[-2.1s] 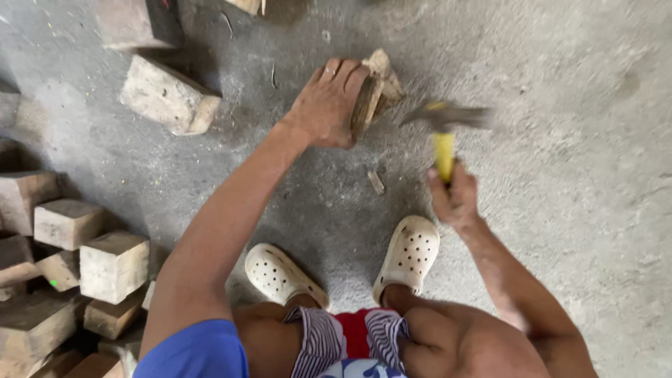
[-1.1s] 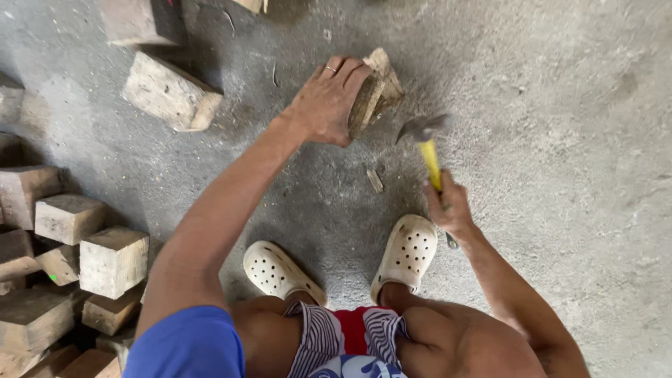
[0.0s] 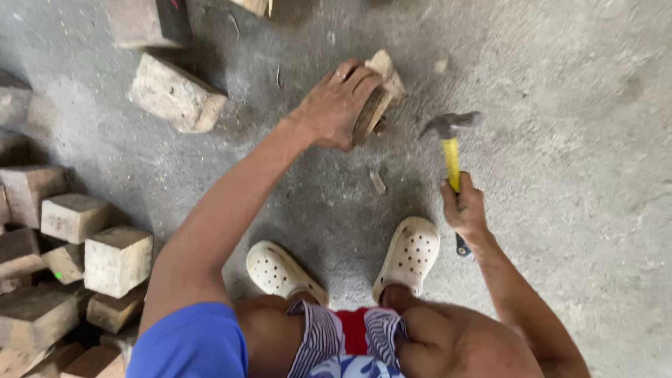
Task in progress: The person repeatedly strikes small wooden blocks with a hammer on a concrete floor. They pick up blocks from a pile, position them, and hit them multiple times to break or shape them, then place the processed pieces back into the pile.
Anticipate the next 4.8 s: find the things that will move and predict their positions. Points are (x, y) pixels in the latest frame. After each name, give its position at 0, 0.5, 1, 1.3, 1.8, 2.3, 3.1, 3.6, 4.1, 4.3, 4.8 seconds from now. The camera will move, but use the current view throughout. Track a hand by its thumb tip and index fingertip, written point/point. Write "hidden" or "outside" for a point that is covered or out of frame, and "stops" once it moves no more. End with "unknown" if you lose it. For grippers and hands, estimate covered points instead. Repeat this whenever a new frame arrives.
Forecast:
yellow-handled claw hammer: (452, 163) (428, 167) (404, 154) (460, 163) (429, 183) (429, 186) (436, 187) stops
dark stained wooden block: (358, 110) (362, 110) (355, 103) (345, 109) (347, 108) (350, 111) (342, 100) (343, 70) (338, 79) (362, 111) (364, 105)
left hand: (346, 147)/(378, 78) (347, 146)/(383, 79) (343, 142)/(367, 68) (339, 142)/(355, 73) (355, 152)/(317, 80) (367, 155)/(312, 94) (300, 97)/(336, 111) (366, 124)/(302, 68) (306, 84)/(328, 95) (315, 97)/(363, 135) (340, 141)/(329, 58)
right hand: (444, 182)/(449, 187) (421, 172)/(424, 175) (408, 170)/(408, 162) (448, 180)/(452, 186) (424, 211)/(436, 190) (422, 210)/(436, 193) (427, 210)/(440, 198) (423, 209)/(436, 197) (427, 208)/(439, 197) (427, 208)/(439, 196) (432, 215)/(444, 190)

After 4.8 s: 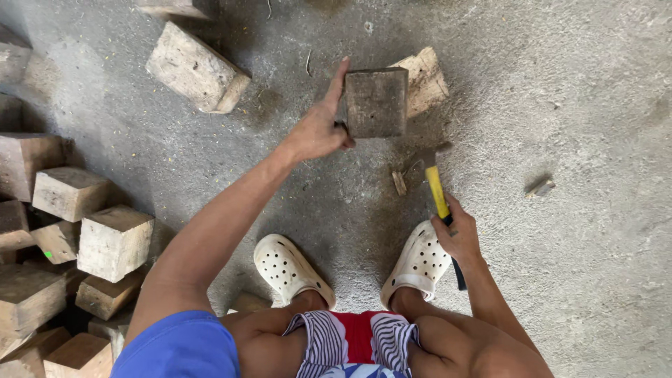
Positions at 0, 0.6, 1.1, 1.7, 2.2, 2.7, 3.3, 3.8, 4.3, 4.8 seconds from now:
yellow-handled claw hammer: (437, 192) (413, 98) (471, 153) (471, 158) (459, 145) (465, 148) (462, 158) (470, 117) (403, 70) (415, 70)
dark stained wooden block: (376, 103) (374, 98) (404, 101) (374, 94) (363, 20) (319, 15) (341, 5) (355, 41) (363, 33) (349, 28)
pale rectangular wooden block: (419, 83) (393, 18) (372, 11) (372, 11) (372, 11) (372, 11) (395, 12) (403, 17) stops
left hand: (349, 137)/(344, 53) (370, 144)/(337, 65) (404, 142)/(374, 86) (387, 129)/(349, 83) (369, 65)/outside (294, 8)/(312, 19) (367, 49)/(302, 6) (388, 72)/(324, 46) (397, 66)/(326, 35) (397, 58)/(324, 39)
right hand: (433, 218)/(445, 194) (410, 123)/(417, 99) (457, 177)/(458, 161) (459, 177)/(461, 159) (450, 169)/(450, 152) (452, 174)/(452, 157) (449, 181)/(450, 165) (459, 144)/(457, 129) (410, 93)/(416, 72) (419, 96)/(428, 79)

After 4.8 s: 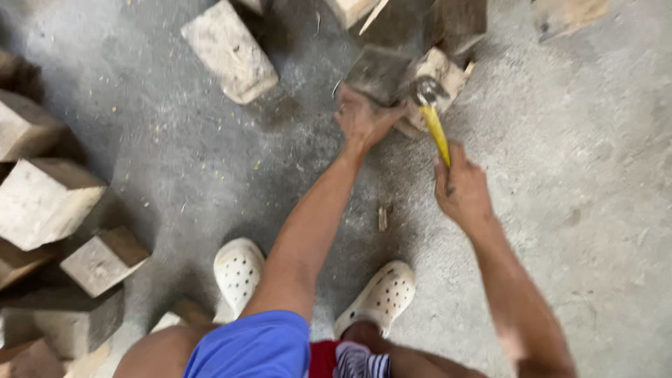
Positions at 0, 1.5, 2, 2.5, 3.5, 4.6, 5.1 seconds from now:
yellow-handled claw hammer: (437, 134) (464, 176) (468, 181) (453, 187) (548, 249) (610, 300) (482, 188)
dark stained wooden block: (376, 77) (404, 102) (405, 130) (409, 119) (411, 118) (409, 119) (412, 112)
left hand: (409, 117)/(349, 77) (398, 135)/(387, 66) (409, 162)/(380, 125) (416, 153)/(377, 111) (417, 157)/(379, 112) (416, 153)/(379, 107) (416, 152)/(379, 102)
right hand: (436, 157)/(444, 145) (452, 198)/(448, 188) (452, 203)/(451, 192) (445, 207)/(447, 198) (450, 205)/(454, 200) (558, 276)/(566, 278) (463, 201)/(466, 194)

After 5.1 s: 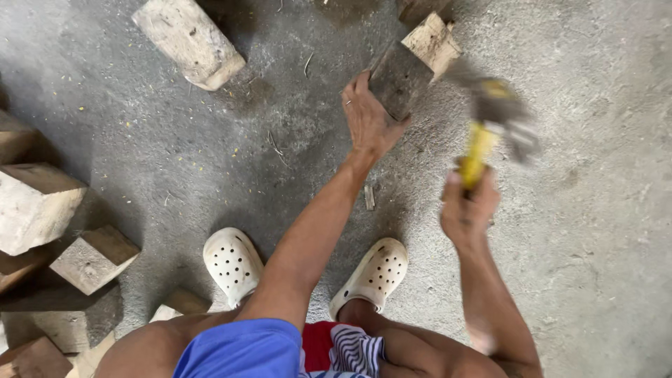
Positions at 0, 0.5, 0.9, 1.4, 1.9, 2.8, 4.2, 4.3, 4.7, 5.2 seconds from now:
yellow-handled claw hammer: (477, 155) (443, 152) (468, 176) (436, 185) (441, 182) (401, 187) (390, 163) (406, 157) (404, 166) (407, 175)
dark stained wooden block: (400, 81) (405, 78) (361, 90) (354, 128) (353, 127) (332, 142) stops
left hand: (409, 123)/(363, 73) (412, 129)/(367, 80) (322, 84)/(354, 88) (321, 126)/(313, 133) (367, 159)/(326, 120) (336, 172)/(323, 112) stops
right hand: (457, 170)/(460, 163) (429, 182)/(437, 179) (441, 192)/(447, 191) (417, 201)/(422, 197) (421, 200)/(427, 196) (399, 202)/(405, 187) (389, 188)/(394, 180) (401, 184)/(406, 179) (402, 190)/(409, 179) (395, 196)/(397, 192)

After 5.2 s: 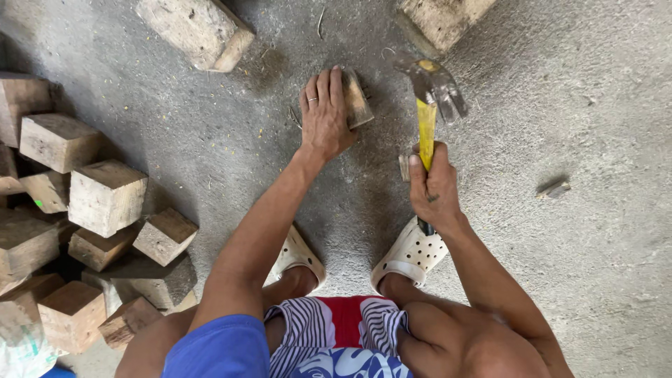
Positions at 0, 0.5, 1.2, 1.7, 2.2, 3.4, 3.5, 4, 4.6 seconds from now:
yellow-handled claw hammer: (426, 132) (408, 142) (435, 155) (443, 153) (467, 133) (436, 116) (453, 122) (467, 144) (467, 127)
dark stained wooden block: (348, 101) (347, 105) (375, 82) (386, 80) (365, 93) (369, 92) (368, 92) (397, 79) (399, 81)
left hand: (351, 133)/(333, 70) (350, 131)/(333, 70) (376, 125)/(337, 58) (384, 116)/(347, 58) (375, 121)/(366, 54) (370, 117)/(364, 50) (375, 114)/(366, 50) (405, 140)/(356, 95) (395, 120)/(366, 68)
right hand: (413, 158)/(416, 153) (405, 162)/(414, 157) (430, 177)/(438, 179) (438, 173)/(436, 172) (460, 160)/(449, 157) (431, 139)/(432, 142) (446, 146)/(440, 150) (460, 164)/(451, 168) (451, 143)/(452, 143)

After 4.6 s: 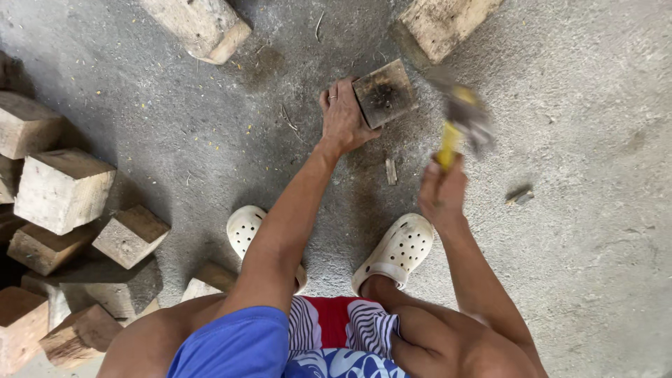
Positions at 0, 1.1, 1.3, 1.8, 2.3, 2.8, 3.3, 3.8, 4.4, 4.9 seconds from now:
yellow-handled claw hammer: (449, 145) (428, 126) (477, 120) (487, 99) (485, 138) (492, 139) (500, 128) (502, 132) (643, 193) (510, 169)
right hand: (434, 159)/(435, 159) (436, 145)/(442, 150) (460, 151)/(463, 150) (474, 136)/(478, 138) (462, 166)/(458, 163) (469, 169)/(462, 165) (478, 158)/(474, 162) (484, 166)/(481, 169) (542, 154)/(539, 152) (472, 180)/(469, 190)

